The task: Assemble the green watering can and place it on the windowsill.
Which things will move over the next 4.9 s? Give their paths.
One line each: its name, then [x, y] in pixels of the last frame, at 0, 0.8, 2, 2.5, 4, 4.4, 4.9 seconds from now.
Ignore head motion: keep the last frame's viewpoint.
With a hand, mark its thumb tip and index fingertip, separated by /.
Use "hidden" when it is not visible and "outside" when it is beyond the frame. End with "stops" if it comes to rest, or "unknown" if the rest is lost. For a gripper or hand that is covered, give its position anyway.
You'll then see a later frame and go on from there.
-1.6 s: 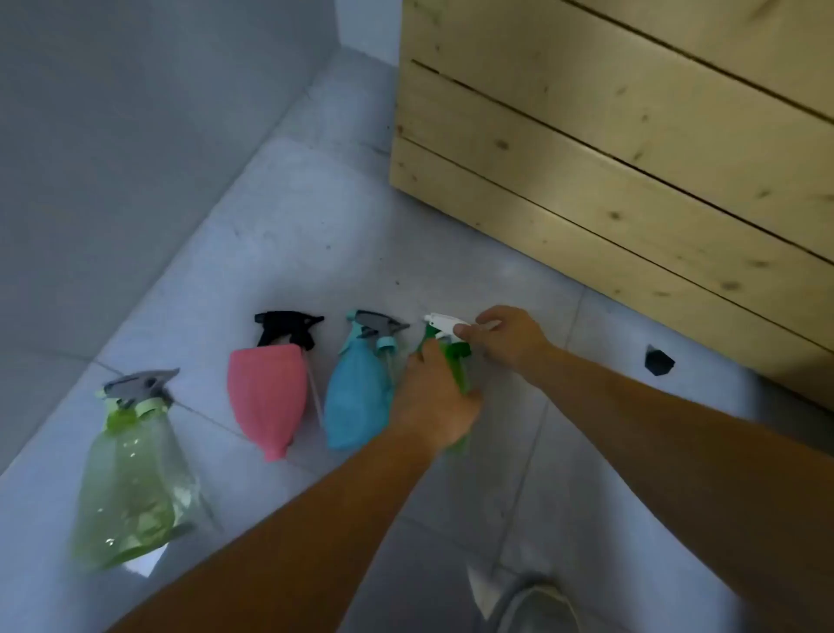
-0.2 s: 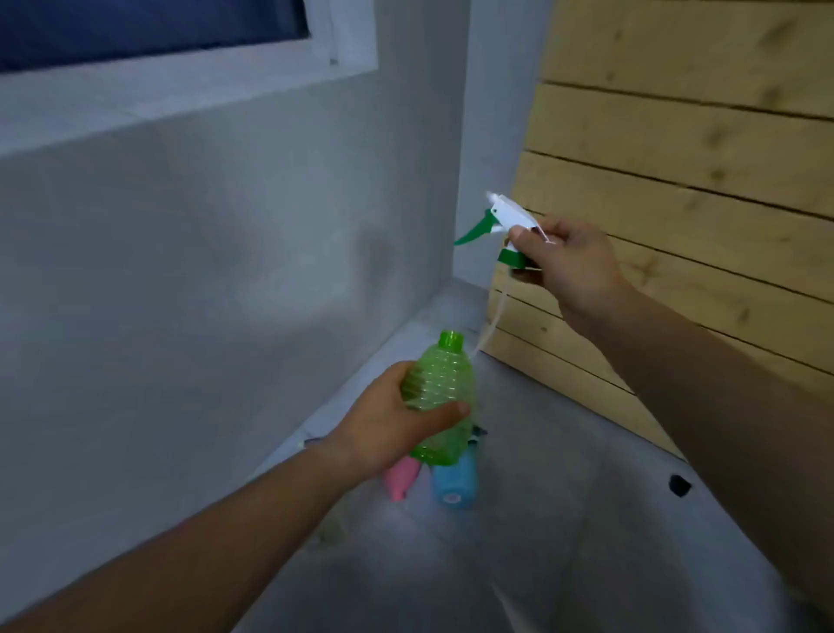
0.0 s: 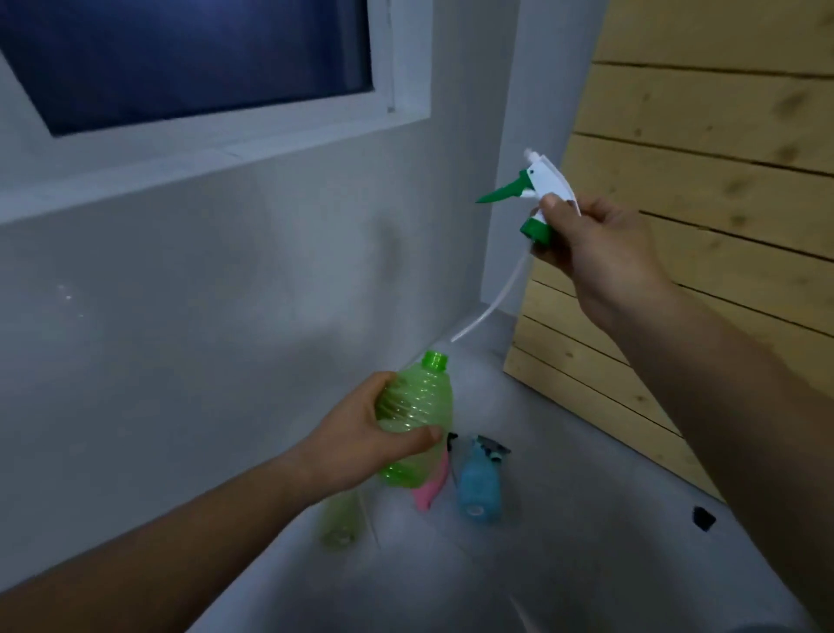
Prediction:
green ribbed bottle: [417, 415] [410, 417] [418, 424] [424, 419] [417, 395] [403, 355] [376, 172]
white and green spray head: [543, 187] [443, 293] [449, 302] [455, 297] [459, 297] [403, 234] [354, 29]
left hand: [434, 436]/[420, 399] [430, 436]/[420, 381] [433, 421]/[430, 386] [442, 421]/[434, 381] [448, 420]/[425, 369] [413, 330]/[406, 314] [373, 166]/[363, 141]
right hand: [546, 201]/[546, 203] [449, 312]/[456, 306] [424, 336]/[432, 327] [441, 340]/[431, 324] [443, 344]/[443, 335] [447, 306]/[435, 311] [385, 174]/[391, 135]

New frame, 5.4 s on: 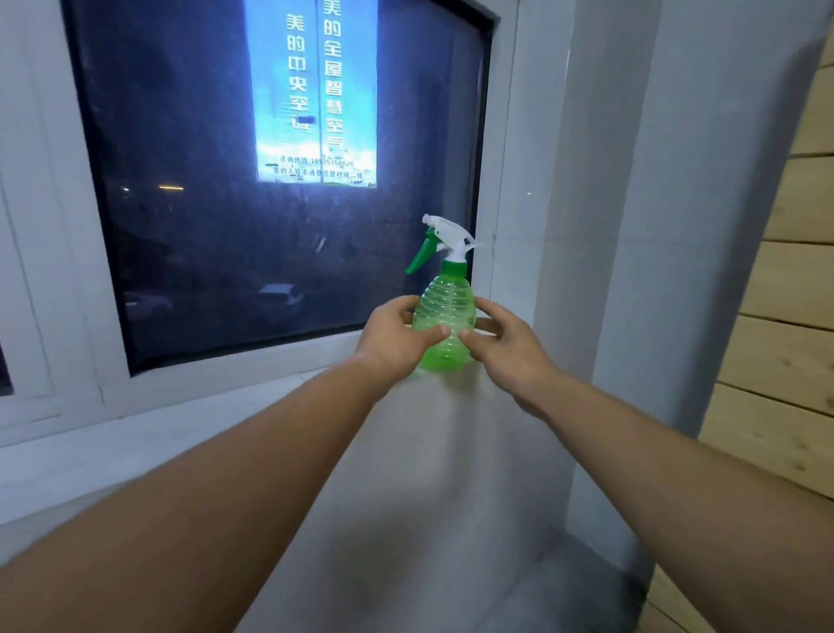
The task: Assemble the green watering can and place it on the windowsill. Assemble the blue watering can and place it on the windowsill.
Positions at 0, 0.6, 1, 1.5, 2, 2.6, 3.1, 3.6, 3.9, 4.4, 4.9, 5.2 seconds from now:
white and green spray head: [448, 239] [436, 251] [441, 258] stops
left hand: [447, 332]/[437, 313] [443, 326]/[436, 314] [449, 329]/[394, 301] outside/[532, 619] outside outside outside outside outside outside outside outside
right hand: [459, 333]/[459, 304] [459, 329]/[462, 311] [486, 343]/[496, 328] outside outside outside outside outside outside outside outside outside

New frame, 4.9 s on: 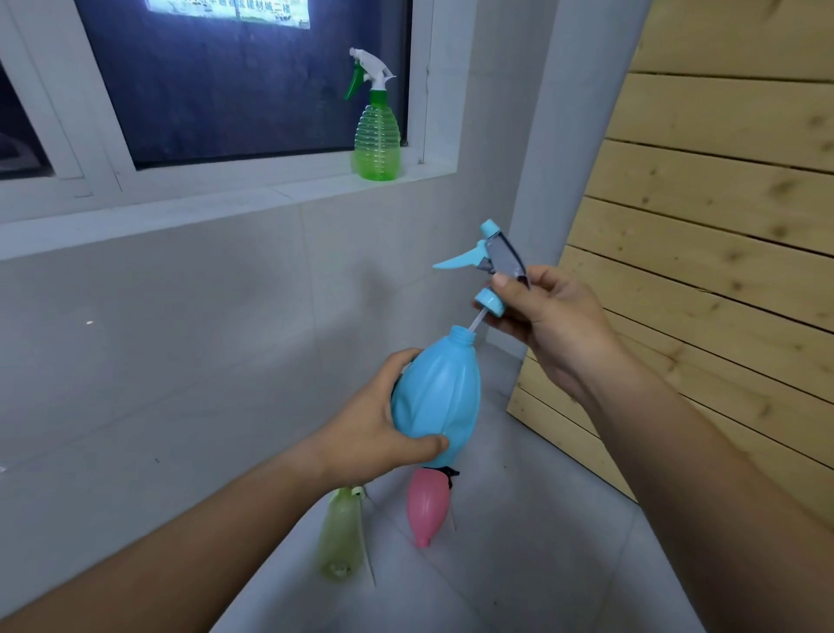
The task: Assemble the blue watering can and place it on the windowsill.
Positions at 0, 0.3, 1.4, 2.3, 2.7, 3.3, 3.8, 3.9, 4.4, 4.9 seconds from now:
blue bottle: [438, 397] [445, 406] [455, 408] [448, 433] [447, 436] [452, 423] [441, 427] [440, 426] [400, 340] [348, 169]
blue and grey spray head: [500, 258] [490, 294] [487, 304] [463, 326] [459, 327] [463, 309] [457, 306] [456, 306] [381, 224] [333, 52]
left hand: [446, 443]/[435, 356] [454, 447]/[451, 360] [485, 449]/[456, 378] [455, 421]/[458, 397] [483, 427]/[451, 405] [491, 409]/[453, 391] [470, 407]/[459, 381] [470, 407]/[456, 379] [409, 315]/[400, 308] [340, 156]/[331, 144]
right hand: [495, 279]/[495, 277] [481, 318]/[476, 309] [473, 330]/[470, 331] [452, 342]/[451, 351] [456, 338]/[449, 358] [469, 326]/[452, 336] [466, 330]/[443, 342] [466, 330]/[441, 340] [434, 323]/[424, 316] [367, 163]/[372, 149]

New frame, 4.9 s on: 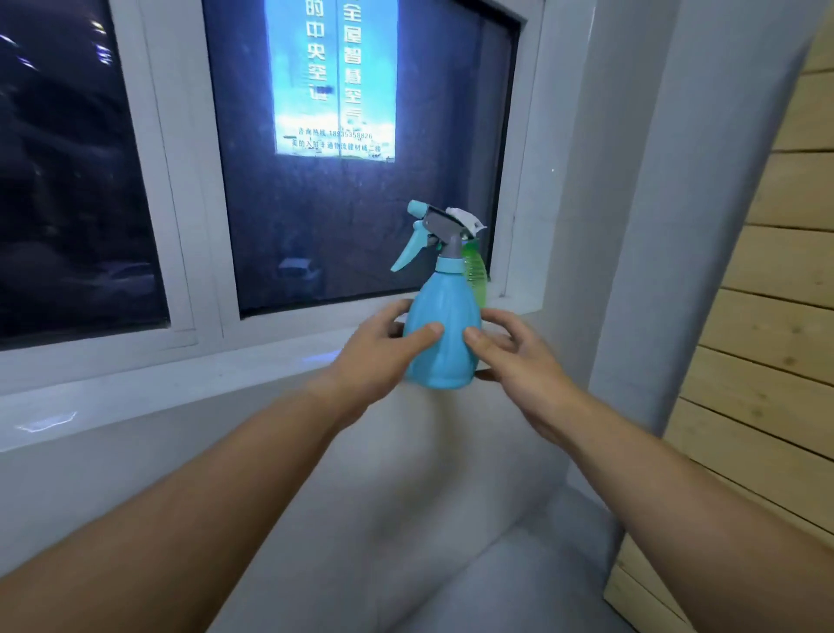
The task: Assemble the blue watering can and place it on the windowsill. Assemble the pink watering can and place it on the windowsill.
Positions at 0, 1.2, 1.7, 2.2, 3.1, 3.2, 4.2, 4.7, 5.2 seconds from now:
blue bottle: [442, 330] [410, 291] stops
blue and grey spray head: [440, 228] [405, 220] stops
black spray head: outside outside outside outside outside outside [538, 622] [597, 576] [642, 597]
left hand: [438, 324]/[427, 306] [411, 292]/[392, 282] [406, 296]/[369, 279] [510, 510]/[492, 503] outside outside outside outside/[522, 578] outside/[520, 569]
right hand: [465, 331]/[469, 312] [426, 294]/[434, 276] [437, 298]/[452, 282] [545, 492]/[544, 492] outside outside [543, 627]/outside [599, 570]/[586, 577] [633, 569]/[620, 583]

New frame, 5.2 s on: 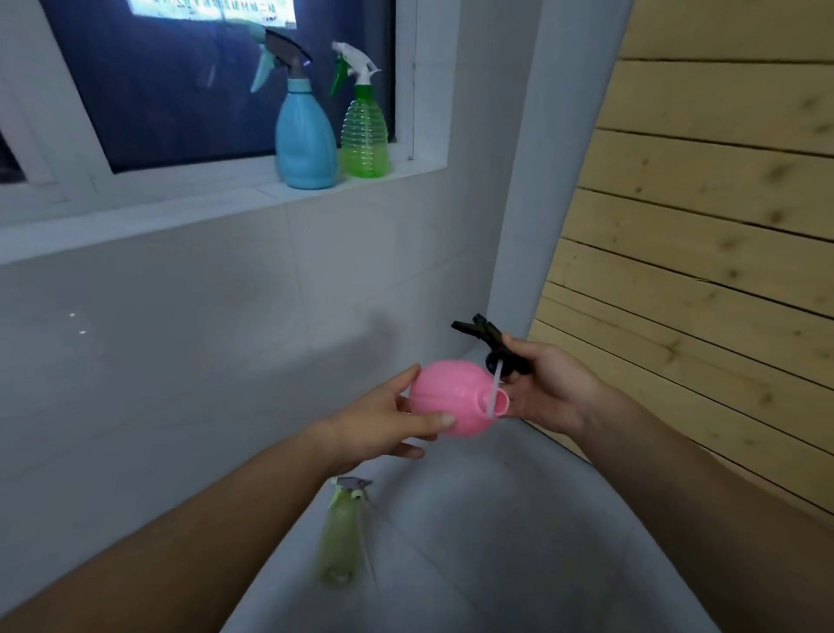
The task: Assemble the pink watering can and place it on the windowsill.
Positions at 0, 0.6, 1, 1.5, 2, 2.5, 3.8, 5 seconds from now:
pink bottle: [456, 398] [455, 394] [445, 394] [431, 408] [446, 409] [449, 405] [466, 401] [462, 406]
black spray head: [493, 341] [501, 342] [509, 332] [570, 283] [484, 311] [487, 305] [476, 296] [464, 305]
left hand: [453, 422]/[421, 362] [460, 394]/[440, 339] [461, 413]/[442, 359] [443, 424]/[429, 376] [463, 414]/[447, 369] [470, 406]/[455, 361] [462, 396]/[447, 367] [480, 392]/[445, 379]
right hand: [497, 338]/[487, 348] [502, 333]/[488, 344] [505, 321]/[494, 333] [564, 290]/[563, 303] [481, 327]/[486, 323] [482, 350]/[480, 325] [473, 332]/[474, 331] [462, 336]/[465, 343]

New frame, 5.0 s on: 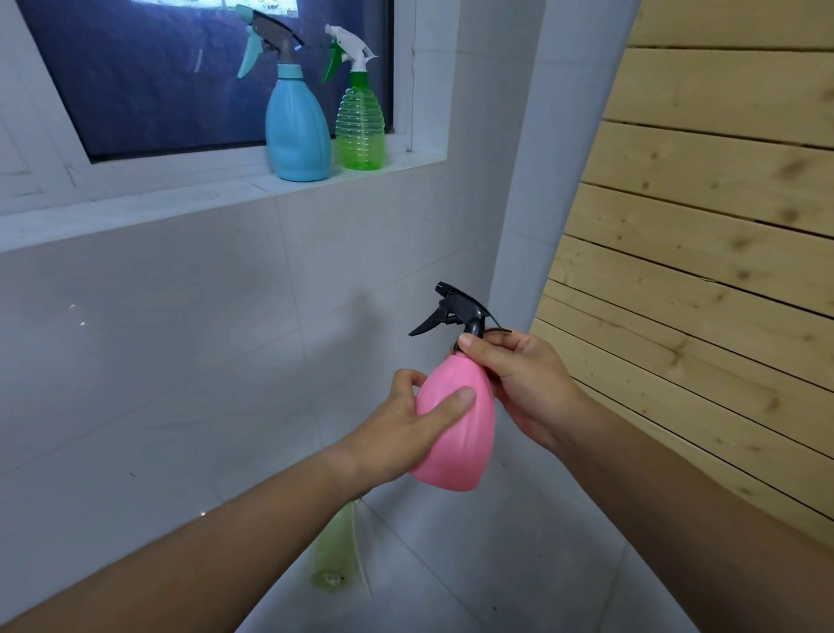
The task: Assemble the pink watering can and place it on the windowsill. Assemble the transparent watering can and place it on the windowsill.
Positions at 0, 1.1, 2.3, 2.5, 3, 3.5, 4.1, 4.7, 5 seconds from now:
pink bottle: [453, 420] [445, 413] [402, 349] [356, 293] [209, 134] [208, 146] [210, 145] [210, 145] hidden
black spray head: [459, 309] [468, 299] [391, 230] [328, 157] outside [150, 19] [153, 21] hidden hidden
left hand: [476, 401]/[440, 383] [463, 398]/[452, 373] [392, 323]/[394, 308] [342, 274]/[340, 265] [202, 109]/[182, 100] [194, 126]/[172, 117] [189, 120]/[145, 112] [316, 391]/[304, 391] [333, 492]/[307, 496]
right hand: [458, 340]/[461, 345] [468, 330]/[458, 343] [436, 329]/[423, 314] [367, 291]/[370, 248] [224, 122]/[234, 110] [216, 134]/[223, 111] [229, 148]/[247, 125] [361, 395]/[366, 396] [365, 472]/[374, 475]

